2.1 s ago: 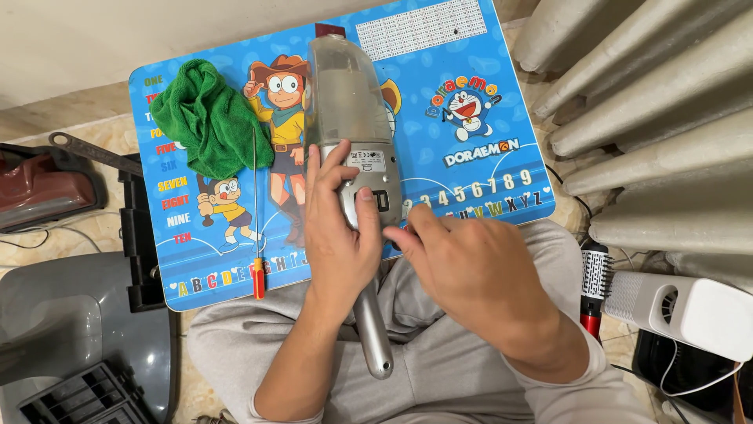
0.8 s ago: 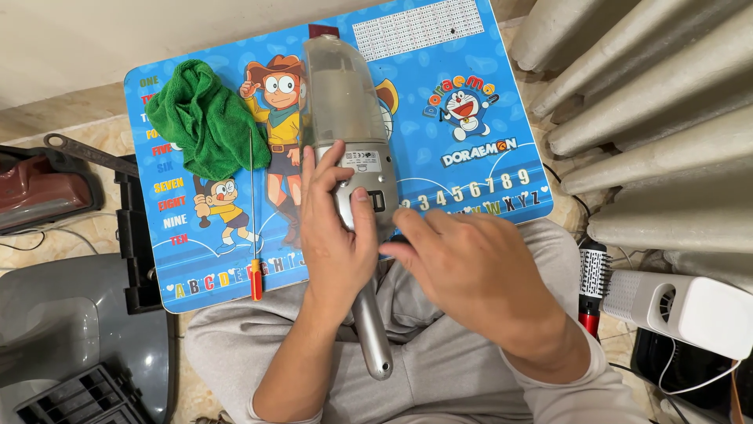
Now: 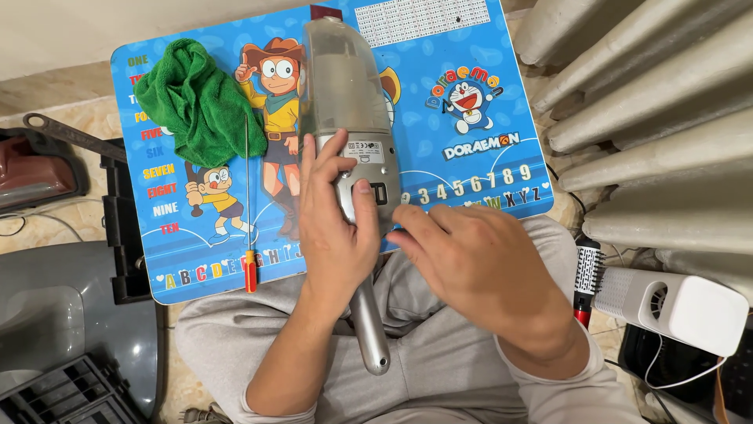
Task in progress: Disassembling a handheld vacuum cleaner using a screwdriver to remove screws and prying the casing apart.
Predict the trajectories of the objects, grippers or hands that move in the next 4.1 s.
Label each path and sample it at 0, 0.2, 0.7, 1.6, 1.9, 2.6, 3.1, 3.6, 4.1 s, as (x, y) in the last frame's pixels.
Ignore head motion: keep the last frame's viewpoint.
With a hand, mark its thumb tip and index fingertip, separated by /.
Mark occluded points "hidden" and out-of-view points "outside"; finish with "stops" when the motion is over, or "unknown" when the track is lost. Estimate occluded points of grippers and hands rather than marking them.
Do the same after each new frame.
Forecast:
black-handled screwdriver: hidden (429, 231) (414, 239) stops
right hand: (393, 242)/(405, 218) (428, 231)/(406, 237) (442, 245)/(418, 254) (413, 247)/(402, 235) (429, 246)/(401, 243) (414, 242)/(406, 239) (393, 264)/(403, 222) (418, 241)/(410, 242) (448, 242)/(417, 247)

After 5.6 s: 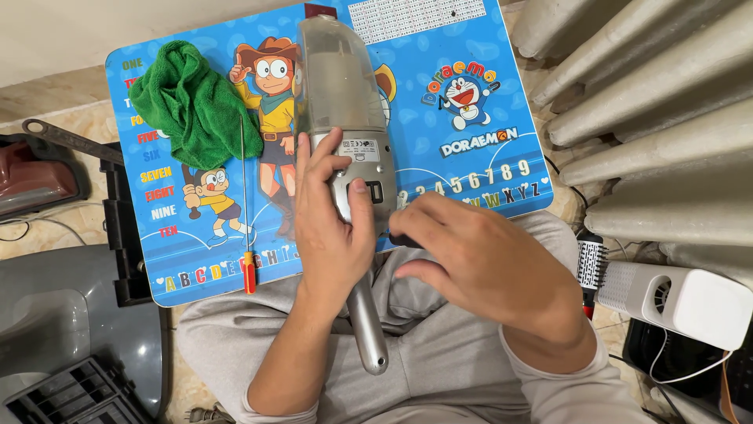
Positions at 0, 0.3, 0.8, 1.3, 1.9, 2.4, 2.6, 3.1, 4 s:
silver and red handheld vacuum cleaner: (351, 164) (351, 164) (351, 163) (354, 164) (354, 165) (355, 178) (352, 179) (356, 174) (364, 167)
black-handled screwdriver: (407, 239) (408, 237) (407, 236) (410, 238) (409, 236) (410, 241) (410, 242) (416, 242) (424, 243)
right hand: (401, 273)/(397, 235) (417, 246)/(402, 244) (413, 244)/(405, 238) (385, 279)/(419, 224) (399, 286)/(418, 219) (399, 275)/(422, 216) (440, 262)/(412, 244) (400, 295)/(418, 204) (477, 265)/(432, 259)

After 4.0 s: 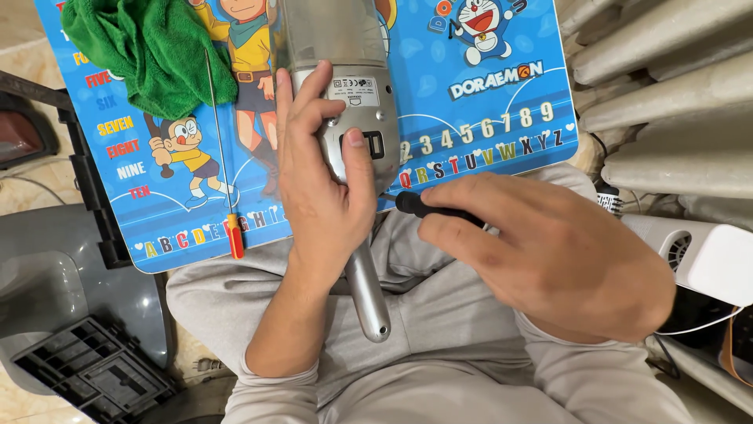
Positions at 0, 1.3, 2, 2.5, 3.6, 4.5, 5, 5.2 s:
silver and red handheld vacuum cleaner: (349, 113) (339, 110) (354, 110) (402, 99) (338, 75) (306, 62) (291, 51) (294, 49)
black-handled screwdriver: (422, 206) (453, 83) (442, 106) (476, 86) (507, 97) (444, 117) (413, 107) (415, 106)
left hand: (349, 132)/(342, 114) (380, 152)/(261, 83) (346, 116)/(315, 80) (415, 155)/(341, 87) (313, 119)/(241, 64) (248, 106)/(265, 90) (243, 92)/(225, 54) (253, 98)/(227, 61)
right hand: (484, 232)/(432, 226) (416, 72)/(407, 68) (390, 91)/(414, 68) (421, 90)/(436, 66) outside/(511, 25) (579, 86)/(483, 98) (436, 56)/(451, 112) (434, 86)/(434, 100)

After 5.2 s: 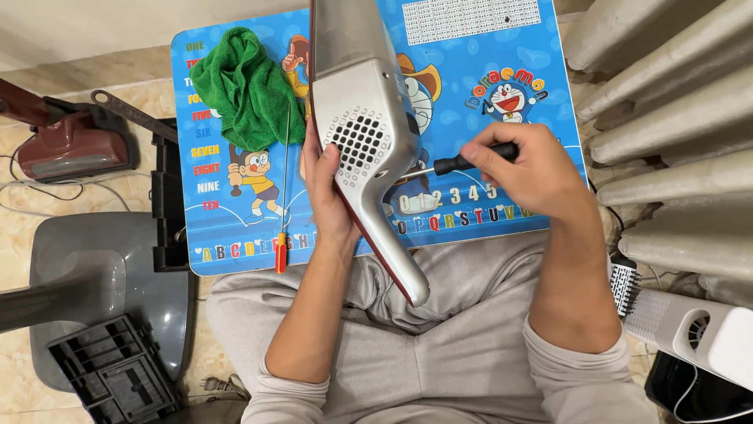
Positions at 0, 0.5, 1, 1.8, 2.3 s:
silver and red handheld vacuum cleaner: (360, 111) (362, 108) (366, 106) (381, 113) (383, 112)
black-handled screwdriver: (453, 164) (452, 165) (455, 163) (463, 173) (473, 172)
left hand: (325, 143)/(306, 114) (328, 142)/(313, 117) (327, 144)/(311, 121) (363, 147)/(329, 115) (360, 147)/(332, 116)
right hand: (470, 150)/(470, 160) (463, 140)/(461, 135) (466, 172)/(471, 153) (467, 184)/(455, 163) (483, 182)/(458, 168)

